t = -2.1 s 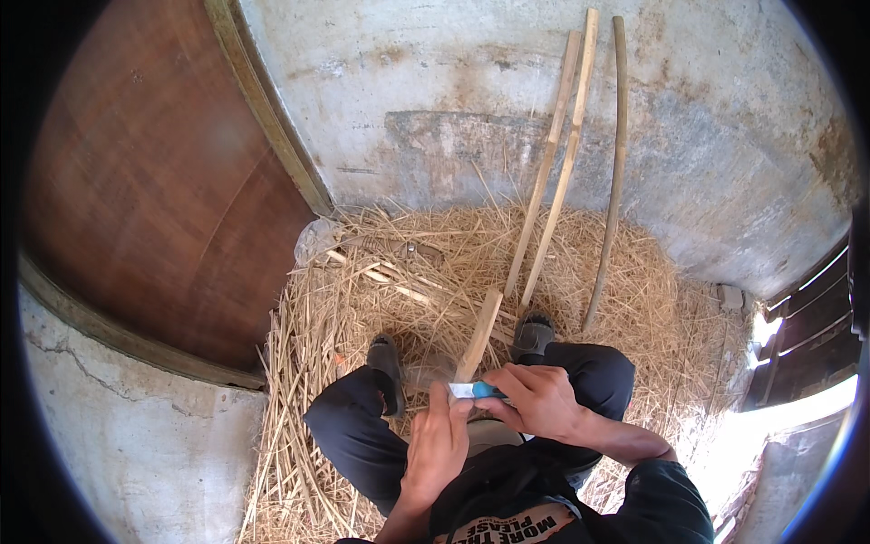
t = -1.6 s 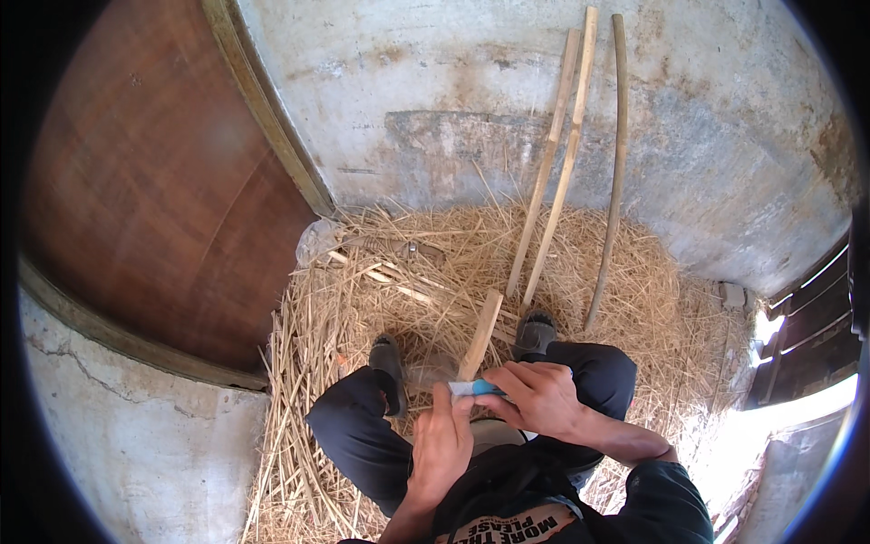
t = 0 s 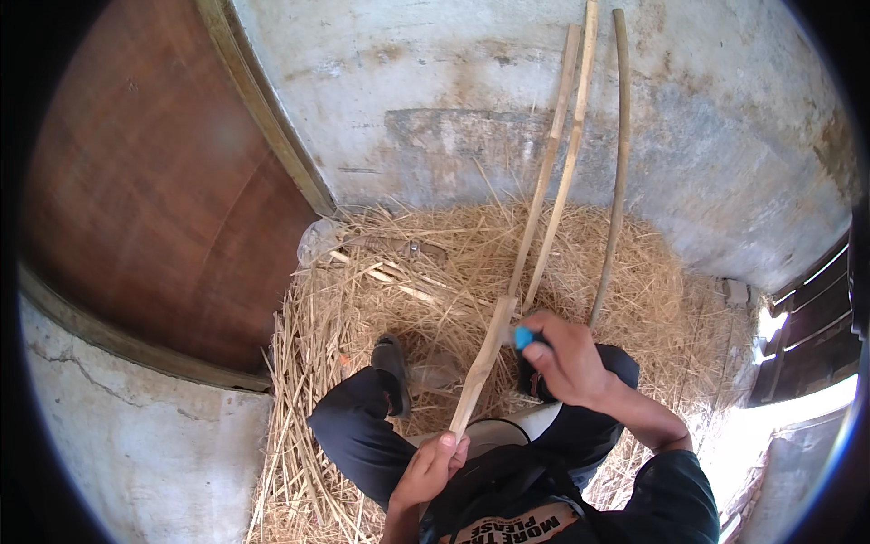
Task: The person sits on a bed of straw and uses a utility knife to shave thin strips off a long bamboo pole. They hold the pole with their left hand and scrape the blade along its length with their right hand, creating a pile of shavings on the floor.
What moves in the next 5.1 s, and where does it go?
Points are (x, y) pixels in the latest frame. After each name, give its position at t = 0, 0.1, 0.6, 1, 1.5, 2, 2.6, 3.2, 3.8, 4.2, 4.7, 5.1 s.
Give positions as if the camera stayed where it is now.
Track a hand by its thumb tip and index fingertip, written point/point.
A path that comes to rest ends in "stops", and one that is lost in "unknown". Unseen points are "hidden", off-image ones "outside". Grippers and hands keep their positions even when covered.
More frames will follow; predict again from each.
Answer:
flat split bamboo strip: (472, 390) (474, 387) (469, 386) (472, 388) (472, 389) (465, 386) (468, 394) (469, 393) (464, 388) (493, 417) (467, 386) (467, 387)
blue utility knife: (523, 337) (506, 367) (501, 365) (502, 367) (498, 368) (493, 364) (558, 320) (500, 375) (495, 368) (620, 249) (547, 329) (506, 362)
left hand: (447, 432)/(462, 458) (451, 432)/(464, 453) (451, 432)/(461, 447) (453, 435)/(464, 453) (453, 437)/(465, 455) (449, 435)/(460, 449) (445, 447)/(455, 468) (451, 440)/(459, 453) (447, 434)/(456, 454) (461, 463)/(468, 481) (450, 433)/(458, 449) (456, 432)/(456, 435)
right hand: (516, 350)/(522, 327) (502, 379)/(510, 352) (496, 382)/(506, 356) (496, 381)/(509, 354) (491, 380)/(511, 354) (489, 376)/(506, 353) (553, 330)/(559, 315) (495, 391)/(507, 365) (491, 381)/(504, 359) (613, 257)/(612, 257) (533, 342)/(540, 320) (499, 378)/(510, 353)

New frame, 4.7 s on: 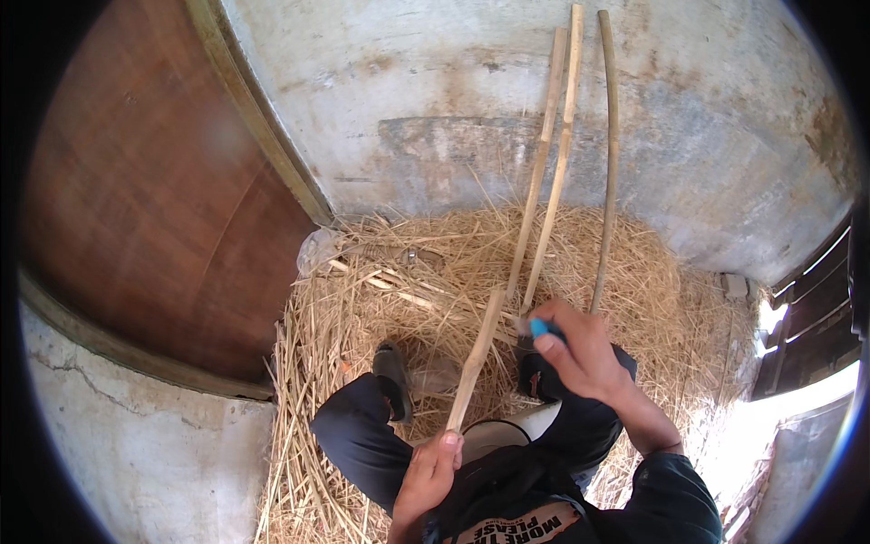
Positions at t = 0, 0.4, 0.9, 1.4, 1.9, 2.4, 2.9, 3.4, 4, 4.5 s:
flat split bamboo strip: (465, 388) (465, 388) (462, 385) (463, 384) (461, 396) (459, 395) (473, 388) (476, 397) (471, 399) (497, 366)
blue utility knife: (540, 328) (501, 361) (507, 332) (517, 358) (492, 377) (488, 378) (573, 276) (541, 298) (530, 303) (573, 221)
left hand: (449, 434)/(459, 450) (455, 432)/(455, 436) (455, 432)/(452, 434) (456, 431)/(449, 433) (461, 429)/(446, 429) (465, 423)/(445, 426) (459, 437)/(458, 449) (444, 417)/(467, 454) (433, 418)/(478, 459) (377, 486)/(390, 432)
right hand: (526, 341)/(532, 319) (495, 377)/(505, 352) (510, 338)/(523, 320) (511, 368)/(519, 345) (487, 396)/(499, 367) (483, 392)/(498, 370) (565, 282)/(566, 277) (514, 309)/(484, 306) (491, 327)/(473, 333) (540, 206)/(517, 237)

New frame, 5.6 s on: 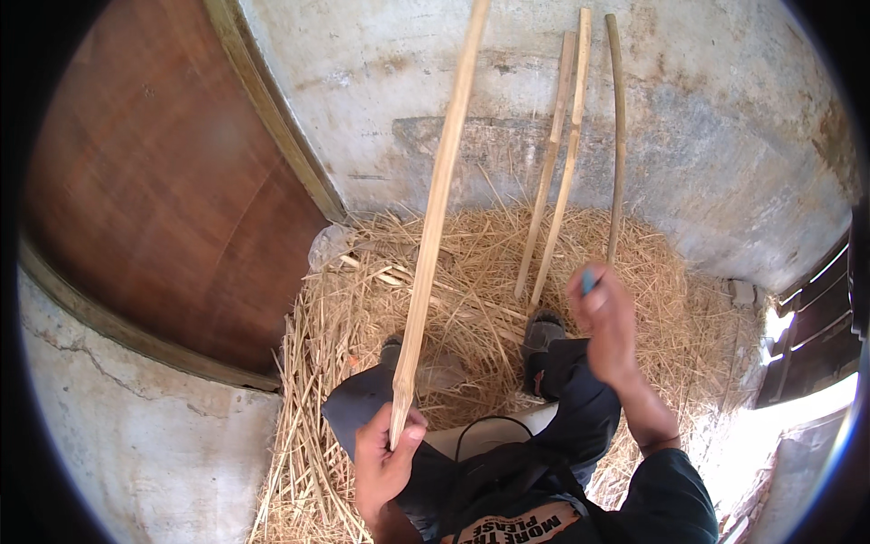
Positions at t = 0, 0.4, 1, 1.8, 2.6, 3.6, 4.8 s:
flat split bamboo strip: (430, 245) (444, 242) (475, 240) (478, 242) (513, 271) (496, 259) (515, 268)
blue utility knife: (589, 282) (479, 374) (472, 365) (471, 362) (569, 269) (480, 375) (493, 377)
left hand: (421, 424)/(418, 427) (432, 408)/(436, 420) (444, 401)/(443, 401) (450, 400)/(438, 403) (468, 433)/(454, 438) (466, 417)/(443, 419) (473, 426)/(449, 429)
right hand: (581, 291)/(571, 287) (478, 396)/(479, 360) (471, 386)/(473, 353) (471, 380)/(476, 349) (563, 277)/(564, 274) (477, 393)/(484, 364) (489, 390)/(497, 361)

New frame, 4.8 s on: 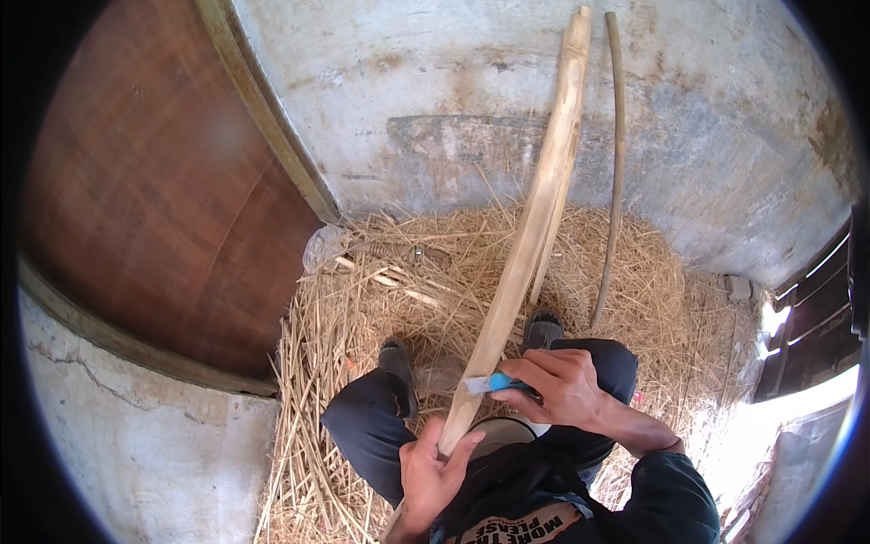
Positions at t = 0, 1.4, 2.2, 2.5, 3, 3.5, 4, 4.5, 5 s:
flat split bamboo strip: (519, 269) (510, 263) (509, 267) (514, 271) (539, 308) (494, 268) (524, 268) (526, 271) (519, 260)
blue utility knife: (500, 382) (498, 389) (502, 370) (509, 368) (612, 233) (560, 317) (570, 290) (568, 291) (570, 305)
left hand: (480, 431)/(456, 434) (474, 432)/(460, 433) (475, 429)/(454, 434) (476, 434)/(449, 447) (476, 470)/(462, 471) (462, 436)/(458, 442) (475, 430)/(454, 443) (475, 428)/(453, 440) (464, 436)/(467, 440)
right hand: (496, 396)/(504, 366) (493, 407)/(496, 377) (499, 385)/(505, 359) (505, 383)/(511, 356) (604, 238)/(604, 239) (531, 333)/(530, 315) (525, 305)/(527, 302) (531, 303)/(534, 305) (568, 304)/(554, 298)

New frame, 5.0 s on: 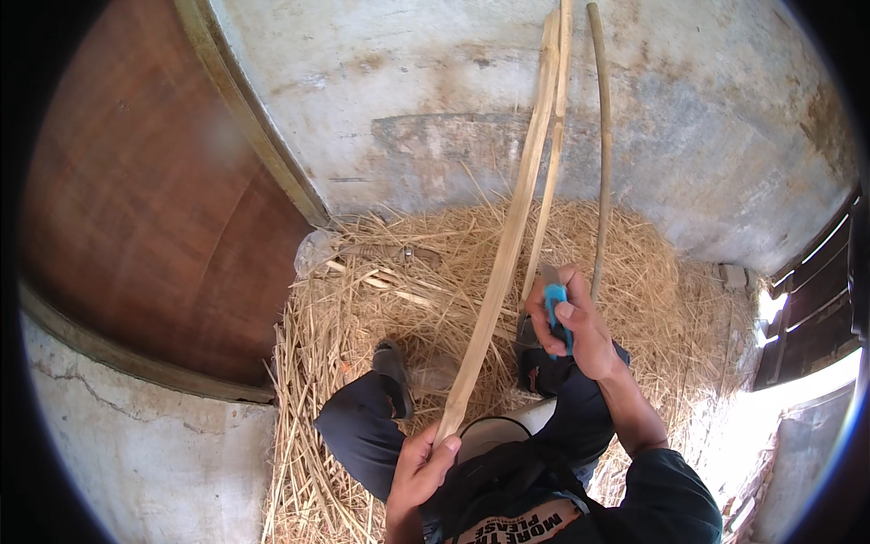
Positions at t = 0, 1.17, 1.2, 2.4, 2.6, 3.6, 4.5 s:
blue utility knife: (556, 303) (525, 326) (526, 326) (485, 382) stops
left hand: (456, 437)/(459, 441) (448, 440)/(453, 444) (449, 439)/(453, 443) (459, 432)/(457, 423) (461, 430)/(458, 425) stops
right hand: (553, 303)/(539, 297) (529, 332)/(519, 328) (529, 332)/(519, 328) (492, 389)/(485, 377) stops

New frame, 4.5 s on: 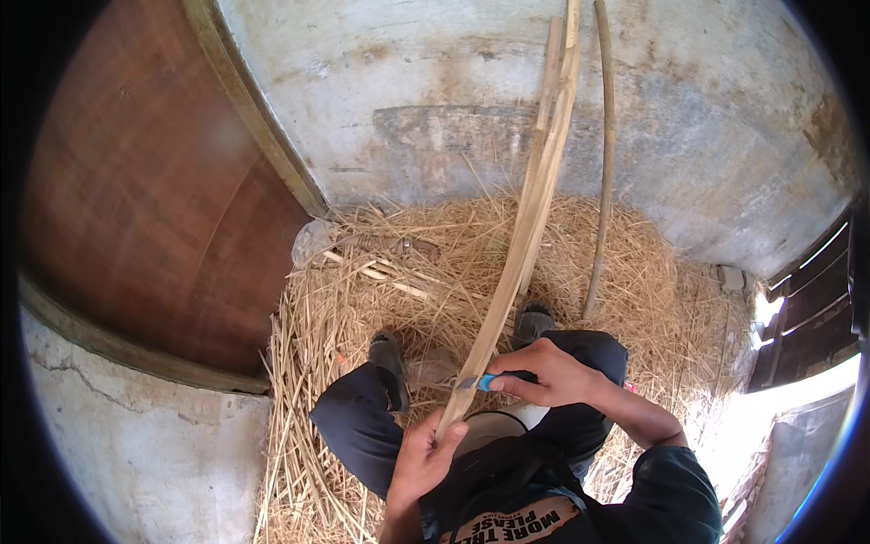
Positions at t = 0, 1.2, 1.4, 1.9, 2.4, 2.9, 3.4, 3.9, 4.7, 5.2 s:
flat split bamboo strip: (517, 264) (518, 268) (516, 263) (518, 262) (519, 266) (522, 266) (489, 255) (511, 257) stops
blue utility knife: (488, 382) (490, 390) (495, 382) (492, 389) (491, 390) (492, 391) (532, 345) (536, 330) (548, 301) (545, 301)
left hand: (465, 424)/(460, 421) (465, 427)/(467, 426) (464, 422)/(457, 424) (468, 425)/(457, 421) (472, 426)/(460, 418) (472, 425)/(461, 420) (451, 417)/(442, 416) (457, 410)/(443, 420) (452, 411)/(434, 418) (451, 410)/(430, 415)
right hand: (495, 388)/(482, 377) (497, 393)/(483, 382) (502, 386)/(493, 375) (498, 390)/(489, 386) (498, 392)/(486, 386) (498, 395)/(484, 386) (515, 362)/(515, 351) (497, 334)/(495, 336) (502, 309)/(502, 293) (496, 322)/(498, 293)

